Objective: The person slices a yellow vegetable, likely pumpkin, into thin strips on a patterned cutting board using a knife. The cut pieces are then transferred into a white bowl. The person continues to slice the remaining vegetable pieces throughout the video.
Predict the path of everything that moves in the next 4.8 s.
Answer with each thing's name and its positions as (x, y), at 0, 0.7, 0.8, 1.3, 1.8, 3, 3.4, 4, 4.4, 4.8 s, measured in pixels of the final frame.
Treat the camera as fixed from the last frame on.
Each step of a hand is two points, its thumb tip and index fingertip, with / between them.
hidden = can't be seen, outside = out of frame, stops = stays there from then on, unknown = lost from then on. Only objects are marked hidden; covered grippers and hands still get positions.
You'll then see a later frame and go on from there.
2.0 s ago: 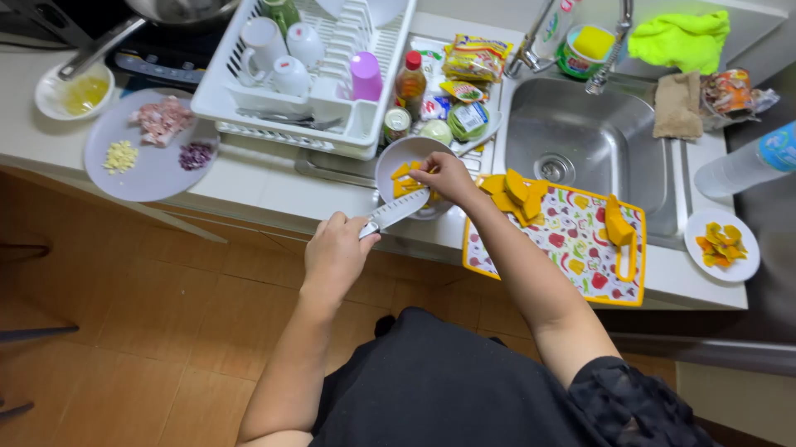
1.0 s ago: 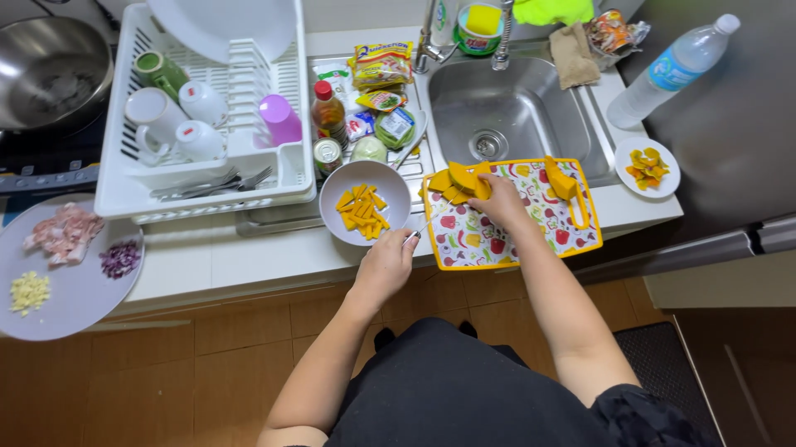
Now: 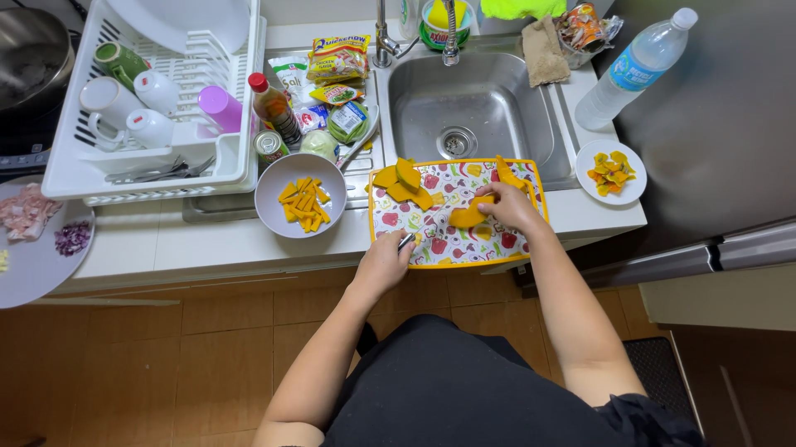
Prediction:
kitchen knife: (409, 237) (440, 217) (443, 217) (456, 201) (448, 200) (454, 193) (456, 202) (457, 194) (457, 206) (452, 200)
left hand: (412, 244)/(406, 237) (440, 235)/(430, 227) (441, 237)/(431, 229) (444, 230)/(442, 221) (437, 223)/(432, 218) (442, 218)/(437, 211) (444, 231)/(440, 225) (444, 218)/(437, 215) (444, 230)/(440, 225) (438, 223)/(431, 220)
right hand: (479, 208)/(481, 193) (452, 208)/(458, 189) (455, 206)/(459, 188) (459, 199)/(459, 187) (456, 212)/(461, 191) stops

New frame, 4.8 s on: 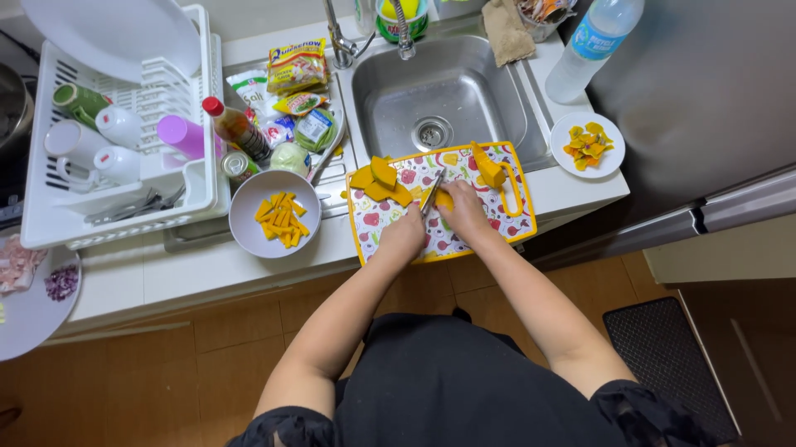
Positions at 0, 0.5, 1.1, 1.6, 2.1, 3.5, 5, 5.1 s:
left hand: (418, 220)/(411, 218) (429, 228)/(425, 224) (432, 215)/(425, 211) (427, 209)/(415, 207) (431, 222)/(426, 217) (425, 214)/(421, 211) (432, 223)/(427, 219) (430, 219)/(424, 217)
right hand: (439, 205)/(443, 183) (440, 202)/(443, 186) (439, 195)/(441, 178) (442, 201)/(449, 183) (443, 198)/(446, 192) (445, 202)/(449, 200) stops

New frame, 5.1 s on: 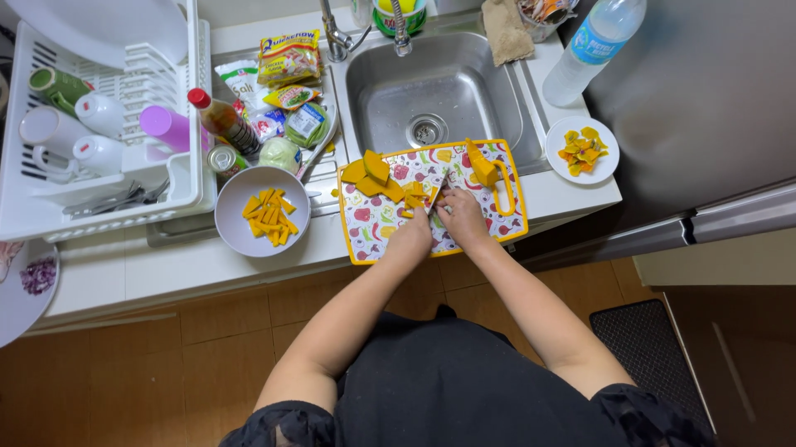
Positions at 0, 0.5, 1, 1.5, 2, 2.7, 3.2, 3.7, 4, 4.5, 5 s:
kitchen knife: (437, 196) (432, 199) (439, 198) (432, 203) (434, 204) (439, 208) (390, 234) (379, 239) (379, 238) (368, 235) (226, 273)
bunch of pumpkin strips: (414, 195) (414, 195) (414, 195) (414, 195) (414, 195) (414, 195) (414, 195) (404, 209) (399, 213) (388, 216) (261, 227)
left hand: (423, 224)/(417, 222) (427, 221)/(415, 223) (420, 224)/(418, 220) (422, 229)/(416, 227) (424, 223)/(414, 223) (421, 229)/(417, 225) (394, 244)/(381, 241) (372, 254)/(360, 245) (378, 245)/(368, 237) (370, 246)/(362, 236) (226, 293)/(211, 285)
right hand: (438, 208)/(441, 204) (439, 208)/(440, 203) (442, 210)/(443, 206) (440, 212)/(440, 207) (444, 210)/(443, 205) (445, 208)/(445, 203) (439, 193)/(440, 190) (393, 196)/(401, 188) (370, 221)/(395, 202) (374, 220)/(380, 217) (244, 230)/(252, 221)

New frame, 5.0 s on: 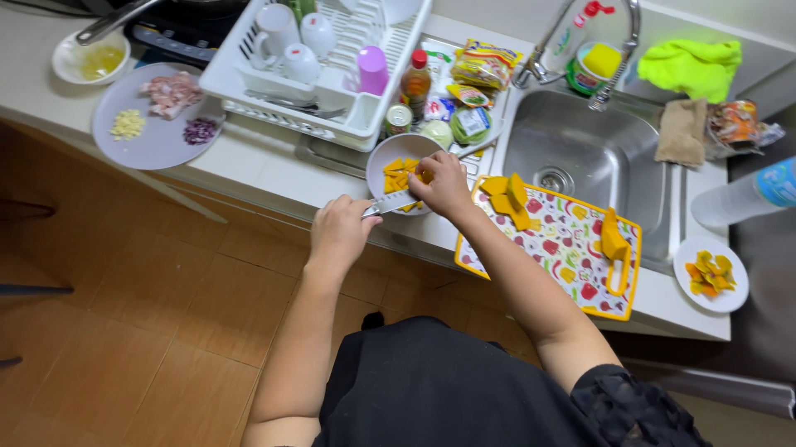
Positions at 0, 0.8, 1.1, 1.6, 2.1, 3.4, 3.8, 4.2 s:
kitchen knife: (389, 204) (411, 183) (450, 192) (511, 204) (537, 232) (536, 237) (538, 247) (541, 240)
pumpkin slice: (516, 190) (516, 190) (516, 190) (526, 198) (560, 233) (552, 239) stops
left hand: (380, 220)/(370, 207) (392, 197)/(384, 190) (429, 206)/(421, 196) (489, 216)/(481, 215) (517, 242)/(508, 237) (521, 255)/(508, 251) (533, 260)/(521, 255) (527, 255)/(518, 251)
right hand: (411, 178)/(420, 174) (494, 158)/(500, 163) (558, 183)/(569, 181) (523, 209)/(537, 196) (576, 242)/(580, 239) (553, 250)/(564, 235) (554, 244)/(560, 236) (556, 243)/(561, 236)

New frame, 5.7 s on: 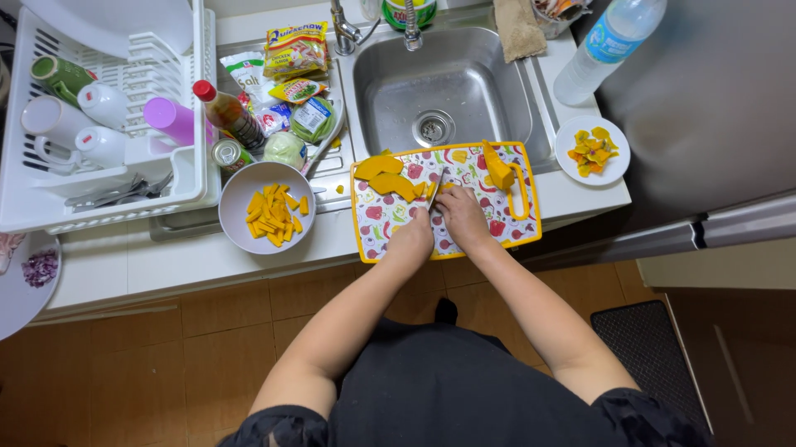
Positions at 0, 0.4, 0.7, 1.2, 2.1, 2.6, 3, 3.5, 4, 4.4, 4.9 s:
kitchen knife: (434, 194) (430, 196) (430, 199) (431, 191) (416, 202) (415, 201) (416, 204) (423, 201) (428, 205) (435, 187) (434, 194)
pumpkin slice: (440, 192) (442, 191) (443, 188) (440, 193) (420, 196) (421, 195) (422, 188) (441, 194) (443, 191) stops
right hand: (439, 205)/(436, 198) (439, 203)/(441, 198) (439, 203)/(441, 198) (441, 205)/(444, 196) (435, 199)/(424, 198) (435, 196)/(423, 193) (435, 195)/(420, 191) (442, 211)/(447, 187) (445, 202)/(444, 192) stops

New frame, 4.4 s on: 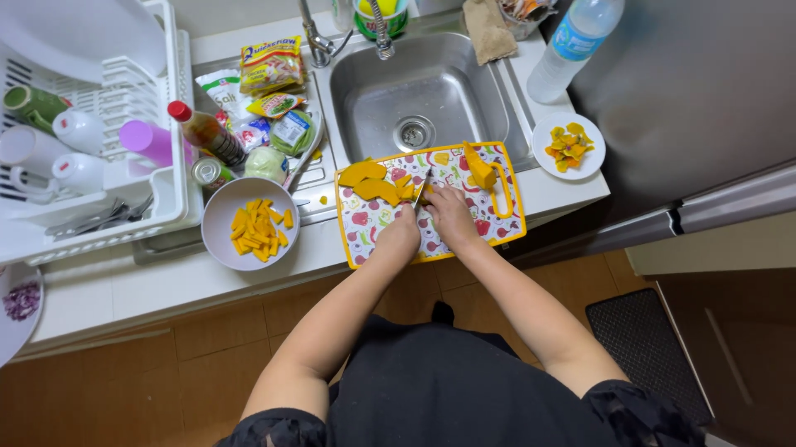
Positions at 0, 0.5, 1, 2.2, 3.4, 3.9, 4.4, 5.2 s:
kitchen knife: (419, 192) (419, 199) (422, 195) (422, 193) (419, 206) (415, 207) (423, 210) (429, 197)
left hand: (410, 223)/(406, 219) (414, 226)/(406, 219) (415, 226)/(411, 222) (418, 217)/(408, 218) (411, 225)/(406, 221) (419, 225)/(408, 223) (421, 235)/(418, 230) (422, 228)/(417, 220)
right hand: (430, 209)/(427, 196) (429, 206)/(428, 200) (428, 211)/(425, 205) (432, 210)/(432, 202) (445, 213)/(423, 190) (445, 210)/(433, 181) (437, 211)/(435, 205) (437, 209)/(438, 204)

